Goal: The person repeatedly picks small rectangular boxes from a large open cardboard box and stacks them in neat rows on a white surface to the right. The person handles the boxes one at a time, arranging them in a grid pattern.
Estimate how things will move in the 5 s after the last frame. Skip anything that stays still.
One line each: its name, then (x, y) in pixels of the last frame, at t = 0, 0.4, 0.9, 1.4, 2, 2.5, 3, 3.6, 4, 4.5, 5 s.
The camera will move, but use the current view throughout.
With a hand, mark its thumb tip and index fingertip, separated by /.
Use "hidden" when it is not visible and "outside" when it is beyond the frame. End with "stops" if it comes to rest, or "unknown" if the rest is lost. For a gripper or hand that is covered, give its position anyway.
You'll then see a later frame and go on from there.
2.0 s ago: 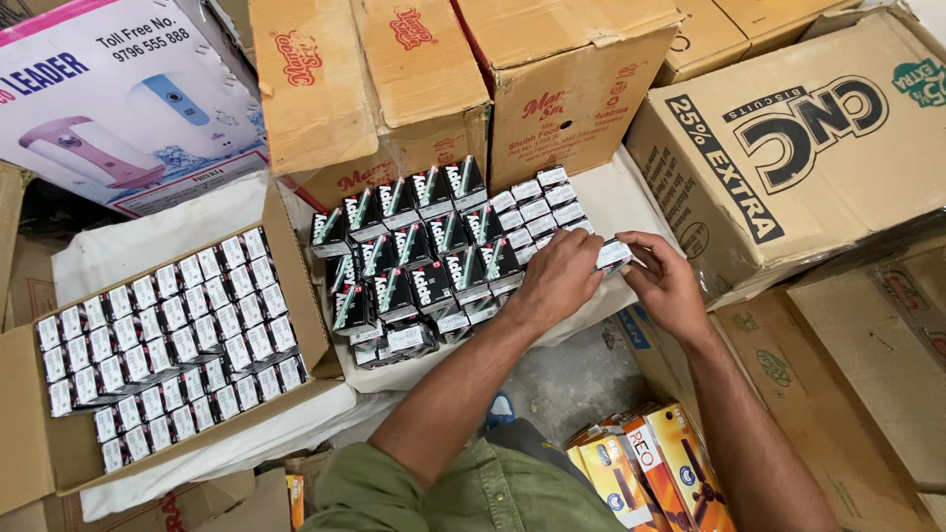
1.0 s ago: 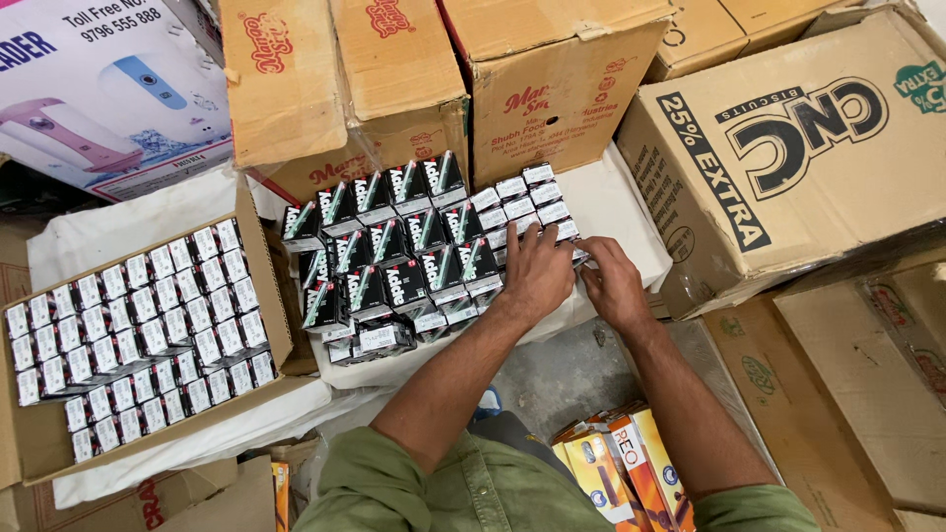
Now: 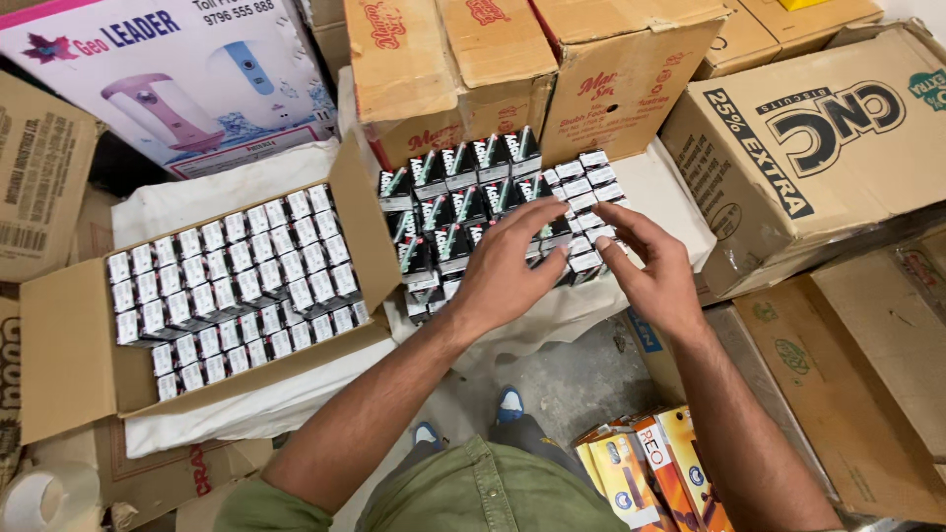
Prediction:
small black box with white end: (300, 294) (300, 294) (300, 294) (292, 297) (277, 327) (350, 350) (562, 315) (662, 250) (635, 247) stops
left hand: (557, 253)/(568, 206) (350, 330)/(369, 295) (260, 361)/(270, 331) (282, 322)/(271, 286) (263, 354)/(248, 310) (329, 373)/(337, 324) (538, 314)/(541, 304) (699, 295)/(644, 257) (678, 291)/(628, 258) (642, 295)/(618, 265) (604, 288)/(607, 243)
right hand: (598, 243)/(599, 203) (403, 320)/(384, 290) (281, 348)/(265, 331) (295, 320)/(279, 285) (272, 355)/(264, 306) (346, 388)/(341, 318) (564, 336)/(573, 286) (653, 268)/(667, 230) (633, 261)/(641, 229) (640, 261)/(655, 218) (620, 243)/(624, 207)

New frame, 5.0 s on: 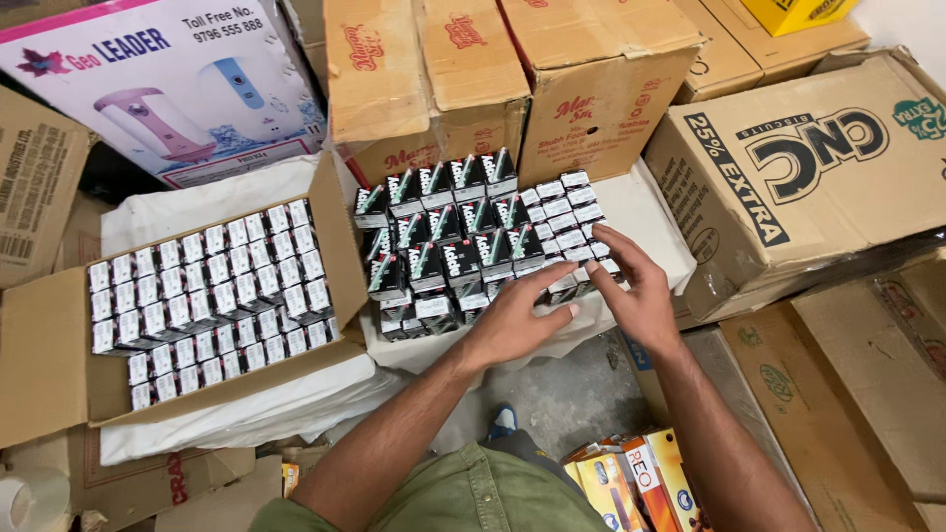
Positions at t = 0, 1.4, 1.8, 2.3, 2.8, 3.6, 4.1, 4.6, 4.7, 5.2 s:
small black box with white end: (294, 301) (294, 301) (291, 306) (284, 316) (302, 291) (561, 259) (601, 208) (530, 188) stops
left hand: (570, 311)/(576, 266) (261, 340)/(261, 306) (275, 342)/(270, 305) (276, 341)/(261, 300) (293, 325)/(278, 276) (570, 284)/(540, 250) (623, 237)/(586, 208) (603, 208)/(564, 189) (601, 206)/(568, 186) (600, 230)/(594, 201)
right hand: (590, 265)/(595, 229) (290, 325)/(277, 300) (302, 322)/(284, 289) (295, 339)/(273, 304) (301, 325)/(290, 262) (566, 285)/(575, 251) (605, 226)/(614, 199) (540, 200)/(541, 181) (536, 200)/(538, 179) (549, 194)/(545, 168)

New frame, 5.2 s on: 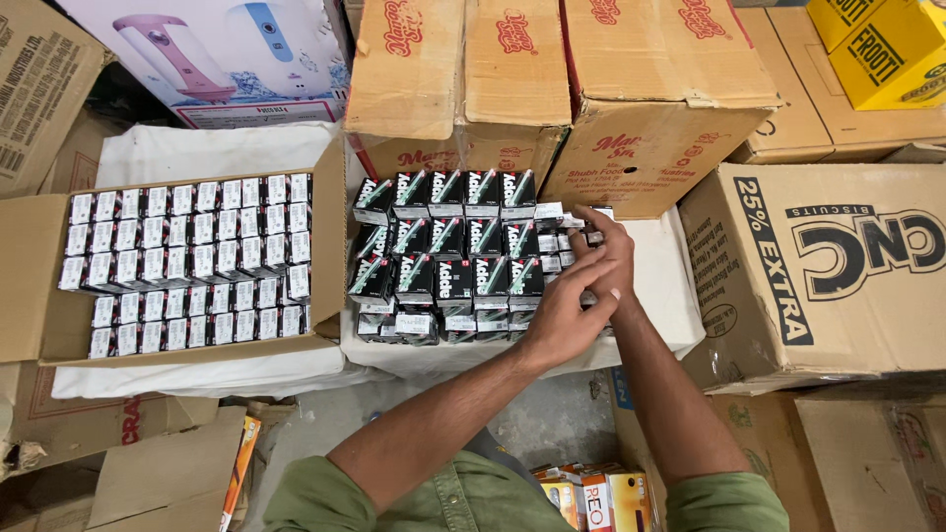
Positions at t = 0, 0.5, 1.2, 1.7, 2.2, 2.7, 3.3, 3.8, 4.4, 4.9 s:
small black box with white end: (297, 281) (297, 281) (297, 281) (297, 281) (280, 291) (256, 294) (354, 317) (514, 347) (588, 284) (546, 249)
left hand: (614, 295)/(616, 260) (520, 336)/(538, 306) (225, 305)/(238, 296) (244, 317)/(256, 291) (237, 326)/(242, 276) (237, 324)/(248, 282) (328, 341)/(352, 324) (498, 322)/(514, 351) (612, 329)/(568, 298) (595, 311)/(555, 277)
right hand: (569, 234)/(572, 205) (527, 261)/(529, 235) (239, 315)/(225, 304) (278, 307)/(266, 279) (280, 305)/(266, 280) (232, 329)/(199, 288) (315, 368)/(328, 283) (515, 382)/(527, 319) (585, 304)/(601, 260) (547, 267)/(562, 233)

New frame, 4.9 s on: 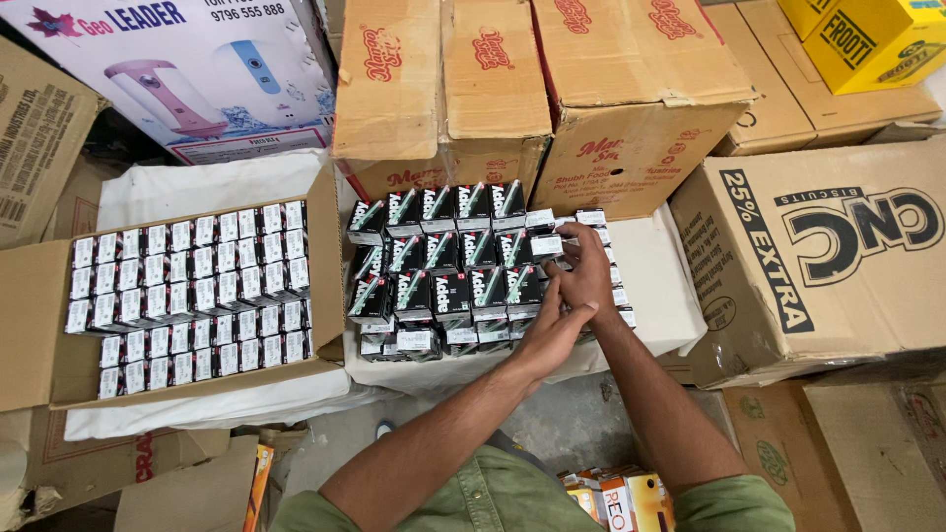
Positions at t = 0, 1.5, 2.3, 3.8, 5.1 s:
small black box with white end: (297, 273) (297, 273) (297, 273) (286, 288) (572, 321)
left hand: (598, 303)/(557, 274) (474, 354)/(487, 320) (244, 350)/(253, 348) (261, 314)/(249, 274) (554, 315)/(566, 296)
right hand: (548, 266)/(560, 231) (501, 312)/(498, 279) (240, 370)/(226, 338) (288, 311)/(273, 272) (552, 353)/(585, 300)

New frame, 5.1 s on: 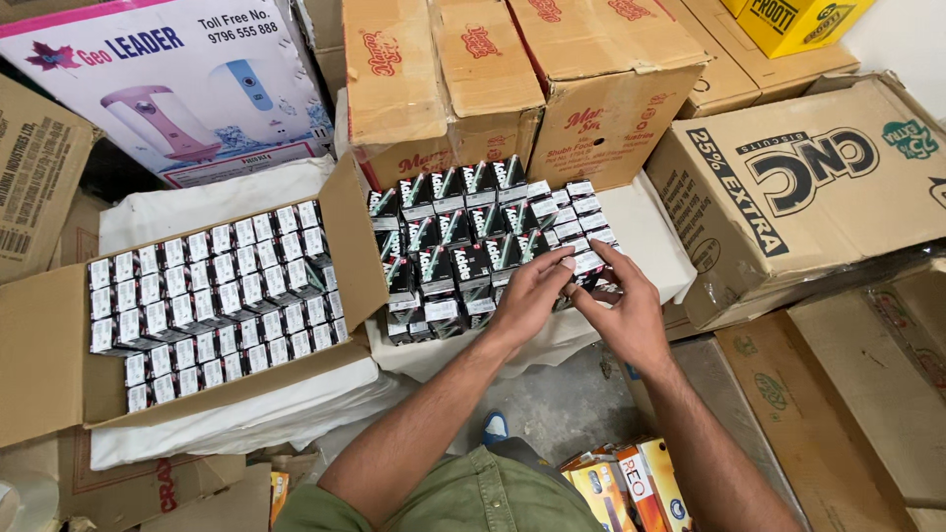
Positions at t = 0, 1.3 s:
small black box with white end: (584, 266) (555, 219)
left hand: (570, 258)/(576, 244) (557, 181)/(569, 194)
right hand: (573, 291)/(595, 242) (550, 238)/(561, 202)

